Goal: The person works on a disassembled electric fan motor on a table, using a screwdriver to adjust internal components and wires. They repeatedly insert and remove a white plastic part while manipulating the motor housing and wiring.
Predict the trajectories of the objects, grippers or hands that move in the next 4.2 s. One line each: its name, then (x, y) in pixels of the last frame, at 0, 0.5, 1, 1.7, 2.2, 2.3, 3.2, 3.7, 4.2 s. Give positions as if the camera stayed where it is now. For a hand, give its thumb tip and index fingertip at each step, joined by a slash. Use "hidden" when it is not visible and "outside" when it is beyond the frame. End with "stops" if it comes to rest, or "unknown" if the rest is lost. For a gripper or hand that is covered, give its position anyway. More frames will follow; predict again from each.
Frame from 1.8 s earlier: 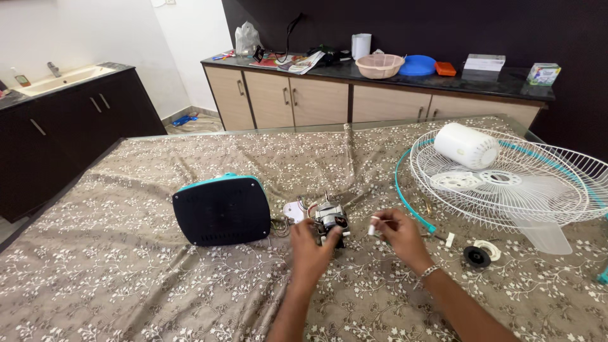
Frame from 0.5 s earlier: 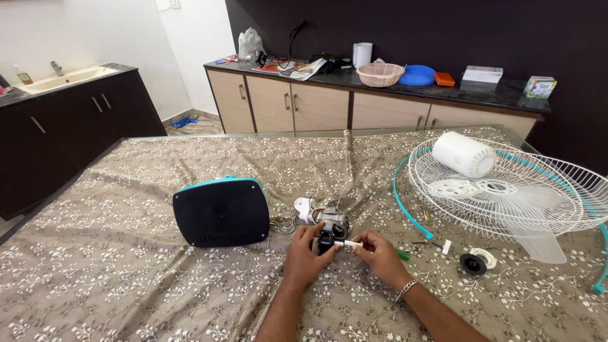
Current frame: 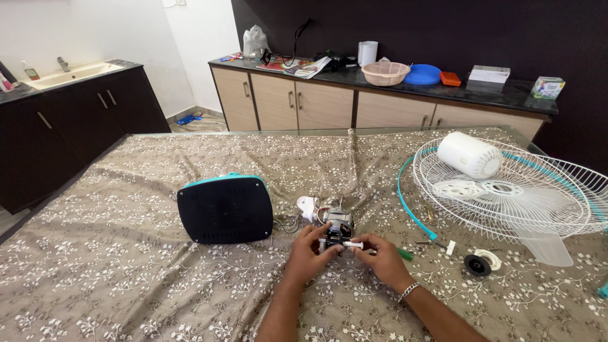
left hand: (340, 251)/(330, 226) (319, 244)/(321, 231) (319, 245)/(318, 230) (320, 244)/(313, 227) (321, 244)/(313, 229) (320, 244)/(313, 230) (321, 248)/(311, 231) stops
right hand: (355, 251)/(353, 244) (356, 245)/(350, 229) (360, 247)/(355, 238) (361, 244)/(360, 240) (360, 245)/(357, 234) (361, 245)/(357, 233) (361, 241)/(362, 249) (364, 244)/(361, 242) (362, 250)/(356, 232)

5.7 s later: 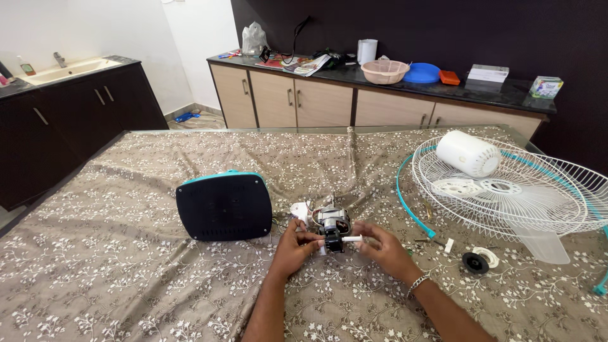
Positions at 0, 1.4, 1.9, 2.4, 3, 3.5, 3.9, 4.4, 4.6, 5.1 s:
white plastic oscillation knob: (352, 238) (351, 239) (351, 239) (351, 239) (350, 240) (354, 240) (355, 237) (355, 237) (349, 237) (372, 224)
metal fan motor with black gearbox: (333, 228) (333, 227) (333, 228) (333, 228) (332, 227) (335, 229) (334, 228) (334, 228) (334, 228) (346, 222)
left hand: (320, 243)/(305, 231) (319, 243)/(304, 232) (320, 243)/(304, 232) (320, 243)/(304, 231) (319, 238)/(304, 231) (322, 242)/(307, 233) (300, 232)/(292, 214) (309, 231)/(295, 201) (311, 231)/(294, 197) (323, 235)/(298, 203)
right hand: (356, 245)/(352, 228) (358, 244)/(353, 233) (357, 243)/(353, 235) (359, 245)/(354, 234) (358, 246)/(352, 235) (365, 239)/(361, 228) (382, 245)/(379, 240) (368, 238)/(371, 225) (348, 256)/(346, 238) (373, 223)/(375, 219)

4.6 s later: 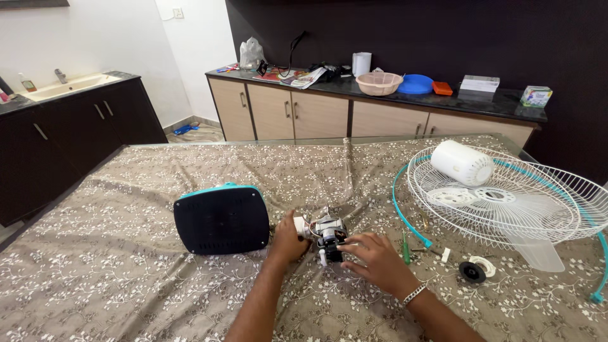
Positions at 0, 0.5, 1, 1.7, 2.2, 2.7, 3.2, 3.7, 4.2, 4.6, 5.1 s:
white plastic oscillation knob: (346, 247) (368, 234) (367, 231) (366, 228) (367, 229) (363, 221) (360, 214) (362, 213) (358, 211) (368, 220) (369, 222)
metal fan motor with black gearbox: (331, 238) (342, 232) (342, 231) (340, 235) (340, 235) (340, 230) (351, 224) (351, 222) (349, 223) (349, 228) (348, 232)
white plastic pivot bracket: (301, 226) (304, 228) (309, 237) (319, 252) (311, 254) (321, 254) (350, 254) (350, 247) (343, 259) (334, 253) (331, 262)
left hand: (308, 241)/(291, 208) (320, 246)/(294, 215) (318, 240)/(307, 220) (323, 264)/(317, 263) (325, 268)/(309, 235) (311, 244)/(302, 234) (346, 264)/(336, 244) (346, 254)/(338, 234) (345, 262)/(337, 243) (331, 242)/(321, 231) (333, 237)/(330, 231)
right hand: (344, 266)/(342, 249) (369, 233)/(371, 228) (348, 261)/(358, 228) (350, 268)/(353, 229) (349, 270)/(352, 229) (354, 253)/(357, 225) (373, 237)/(378, 228) (370, 240)/(373, 232) (365, 246)/(373, 235) (360, 249)/(376, 230) (357, 258)/(371, 227)

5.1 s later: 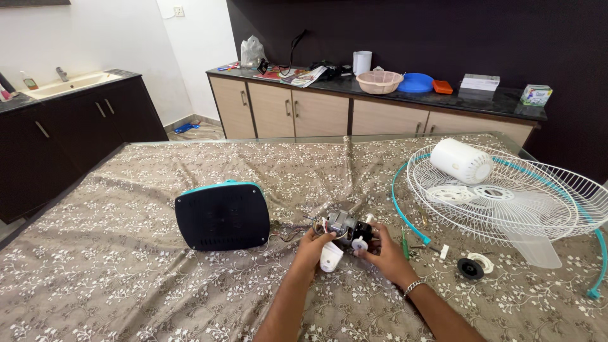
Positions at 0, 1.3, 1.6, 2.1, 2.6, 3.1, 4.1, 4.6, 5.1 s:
white plastic oscillation knob: (369, 219) (379, 217) (368, 229) (372, 233) (366, 241) (363, 241) hidden hidden hidden
metal fan motor with black gearbox: (348, 228) (355, 223) (350, 226) (348, 226) (348, 232) (346, 231) (359, 222) stops
white plastic pivot bracket: (331, 256) (332, 243) (317, 227) (312, 228) (312, 229) (310, 228) (331, 232) stops
left hand: (333, 233)/(330, 227) (335, 221)/(333, 217) (314, 221)/(311, 217) (312, 226)/(303, 220) (313, 229)/(307, 219) (311, 228)/(306, 218) (339, 247)/(324, 224) (336, 243)/(322, 222) (335, 246)/(318, 219)
right hand: (357, 253)/(370, 223) (359, 247)/(371, 221) (356, 250)/(367, 230) (374, 234)/(374, 227) (371, 238)/(374, 243) (369, 239)/(371, 242) (371, 233)/(379, 221) (360, 242)/(376, 226) (358, 244)/(376, 227)

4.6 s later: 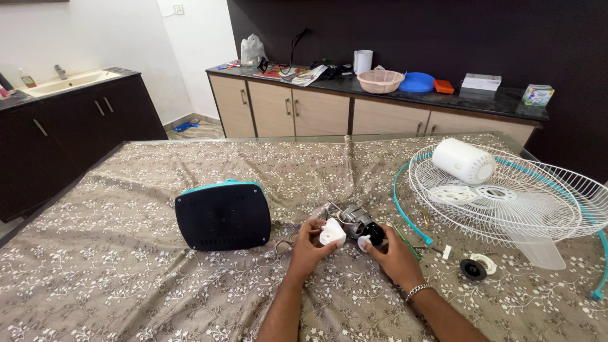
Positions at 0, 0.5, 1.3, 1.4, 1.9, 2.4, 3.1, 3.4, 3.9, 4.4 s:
white plastic pivot bracket: (332, 233) (329, 233) (325, 234) (326, 233) (327, 237) (325, 245) (328, 239) (343, 221) (339, 224) (327, 238)
bundle of thin motor wires: (283, 244) (283, 244) (283, 244) (283, 244) (283, 244) (308, 236) (321, 219) (334, 223) (371, 231) (345, 201)
left hand: (338, 245)/(324, 223) (337, 248)/(320, 220) (335, 236)/(321, 225) (336, 237)/(322, 226) (343, 250)/(322, 226) (305, 245)/(298, 231) (312, 219)/(304, 225) (325, 227)/(327, 224) (365, 245)/(362, 244) (335, 201)/(334, 199)
right hand: (362, 244)/(379, 228) (361, 246)/(379, 228) (358, 252)/(376, 230) (359, 251)/(376, 229) (357, 250)/(377, 229) (357, 252)/(377, 230) (365, 247)/(383, 230) (376, 236)/(385, 232) (370, 239)/(388, 236) (366, 248)/(385, 237)

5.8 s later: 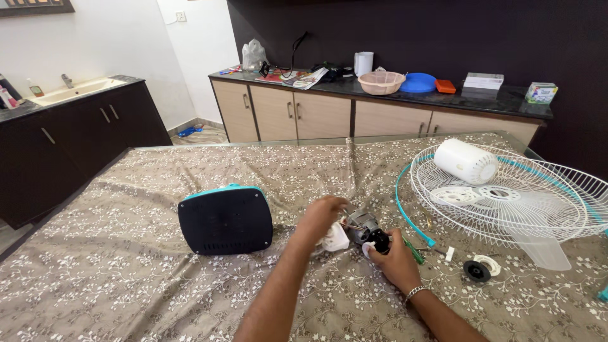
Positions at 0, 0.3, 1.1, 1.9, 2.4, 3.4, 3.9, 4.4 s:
metal fan motor with black gearbox: (368, 231) (369, 229) (362, 228) (372, 226) (369, 227) (356, 231) stops
white plastic pivot bracket: (335, 237) (333, 233) (324, 240) (344, 220) (338, 220) (321, 241) (327, 249) (327, 249)
bundle of thin motor wires: (343, 213) (330, 217) (346, 229) (346, 233) (345, 235) (344, 247) (335, 227) (324, 225)
left hand: (341, 209)/(349, 205) (323, 223)/(331, 218) (358, 251)/(355, 246) (340, 222)/(342, 214) (348, 234)/(349, 232) (344, 251)/(342, 246) (332, 224)/(335, 219) (331, 229)/(319, 220)
right hand: (368, 248)/(386, 236) (372, 242)/(388, 231) (362, 245)/(382, 237) (378, 233)/(391, 231) (370, 236)/(389, 231) (356, 250)/(377, 235) (354, 253)/(375, 236) (353, 254)/(373, 236)

